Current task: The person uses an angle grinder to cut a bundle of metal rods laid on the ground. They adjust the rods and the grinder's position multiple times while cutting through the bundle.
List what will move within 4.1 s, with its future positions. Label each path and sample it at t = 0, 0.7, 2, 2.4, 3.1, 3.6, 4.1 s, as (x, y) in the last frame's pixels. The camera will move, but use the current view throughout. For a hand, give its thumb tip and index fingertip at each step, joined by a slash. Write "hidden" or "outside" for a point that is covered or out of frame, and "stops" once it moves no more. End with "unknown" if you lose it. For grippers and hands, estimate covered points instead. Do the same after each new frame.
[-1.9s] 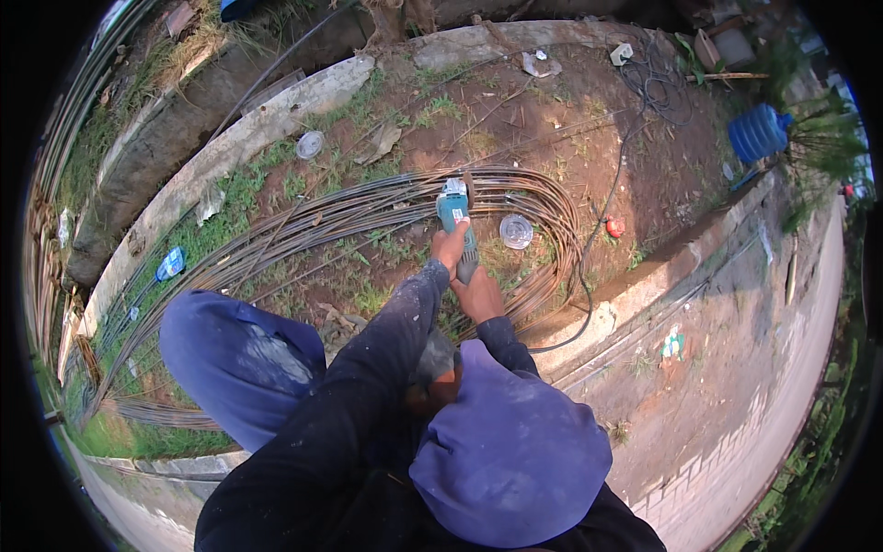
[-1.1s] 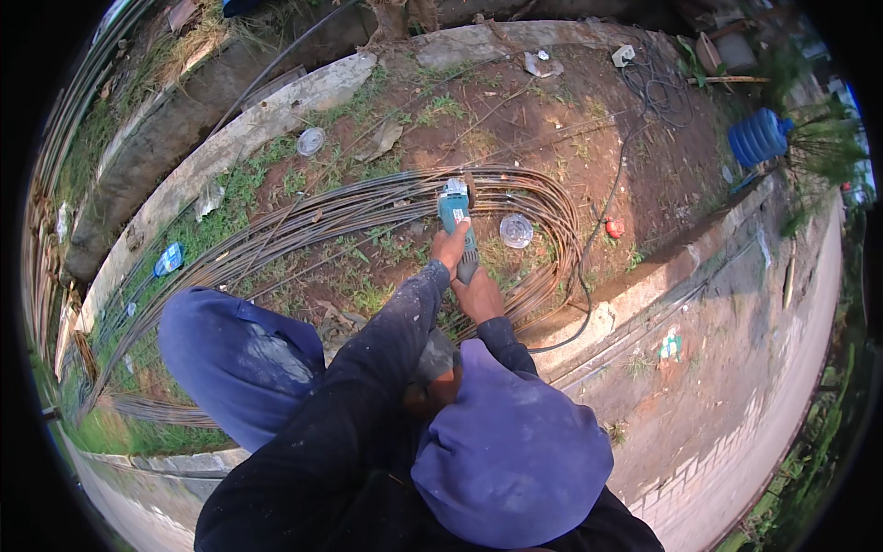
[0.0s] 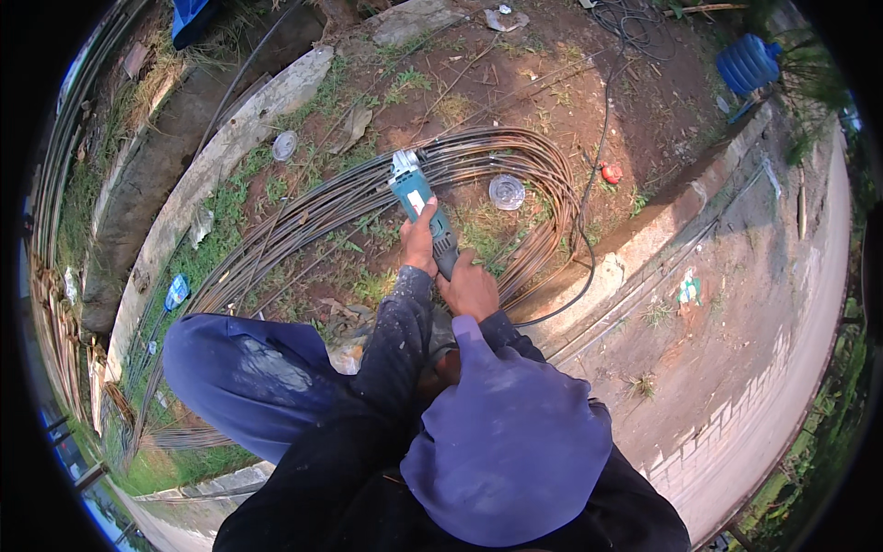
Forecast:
teal angle grinder: (421, 207) (402, 215) (395, 218) (421, 213) (441, 218) (440, 213) (439, 210)
left hand: (430, 201)/(434, 207) (411, 208)/(414, 214) (407, 211)/(409, 217) (434, 209)/(435, 214) (453, 214)/(453, 222) (452, 212)/(451, 218) (454, 210)/(452, 215)
right hand: (439, 275)/(468, 262) (422, 282)/(447, 269) (420, 286)/(440, 272) (434, 283)/(457, 273) (442, 281)/(461, 280) (443, 277)/(458, 278) (443, 274)/(460, 275)

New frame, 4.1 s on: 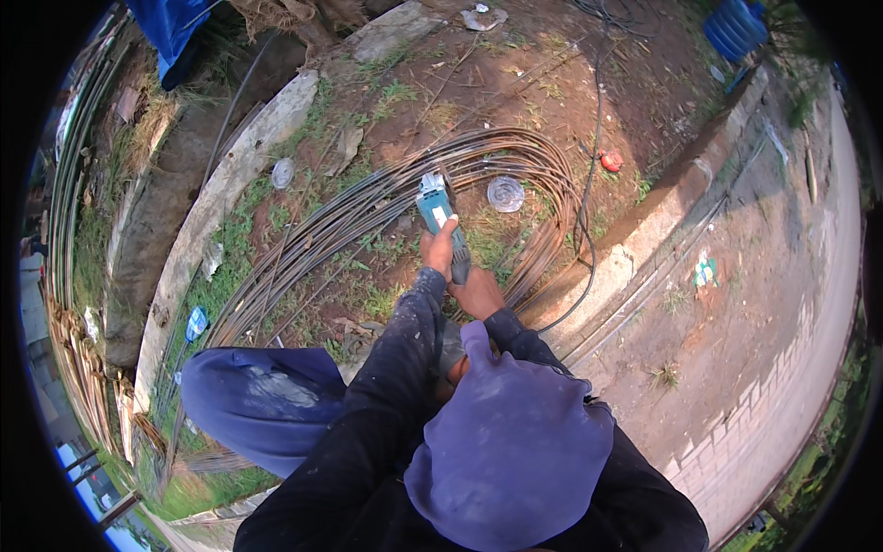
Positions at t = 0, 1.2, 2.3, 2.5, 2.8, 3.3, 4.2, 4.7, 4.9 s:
left hand: (455, 219)/(454, 224) (455, 218)/(457, 224) (460, 216)/(459, 220) (457, 217)/(459, 223) (456, 211)/(457, 216) (453, 203)/(456, 212) stops
right hand: (450, 284)/(468, 284) (452, 284)/(471, 281) (456, 281)/(474, 277) (456, 285)/(474, 280) (453, 278)/(475, 273) (453, 270)/(470, 266) (454, 273)/(473, 270) (455, 267)/(470, 264) (454, 272)/(478, 266)

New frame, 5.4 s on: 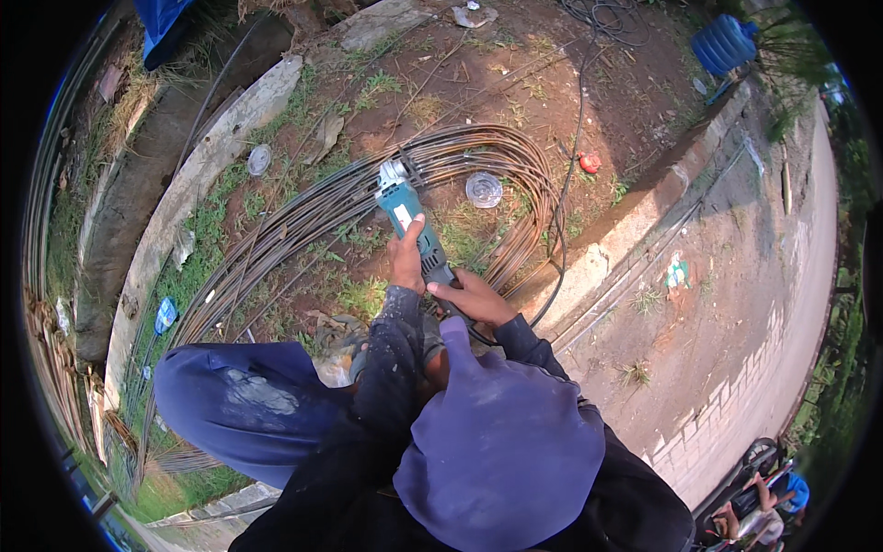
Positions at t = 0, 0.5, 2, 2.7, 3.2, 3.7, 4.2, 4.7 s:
teal angle grinder: (408, 221) (342, 222) (336, 294) (416, 209) (554, 205) (524, 251) (510, 267) (506, 274)
single thin metal rod: hidden hidden (282, 300) (282, 300) (299, 312) (280, 296) stops
left hand: (418, 217)/(424, 223) (334, 206)/(354, 209) (335, 281)/(339, 282) (396, 216)/(403, 214) (373, 276)/(377, 263) (377, 215)/(378, 197) (407, 191)/(405, 189) (405, 198)/(405, 189)
right hand: (434, 287)/(437, 291) (582, 220)/(583, 214) (391, 197)/(390, 199) (420, 260)/(428, 257) (536, 253)/(542, 256) (501, 303)/(508, 302) (487, 324)/(500, 314) (486, 329)/(497, 319)

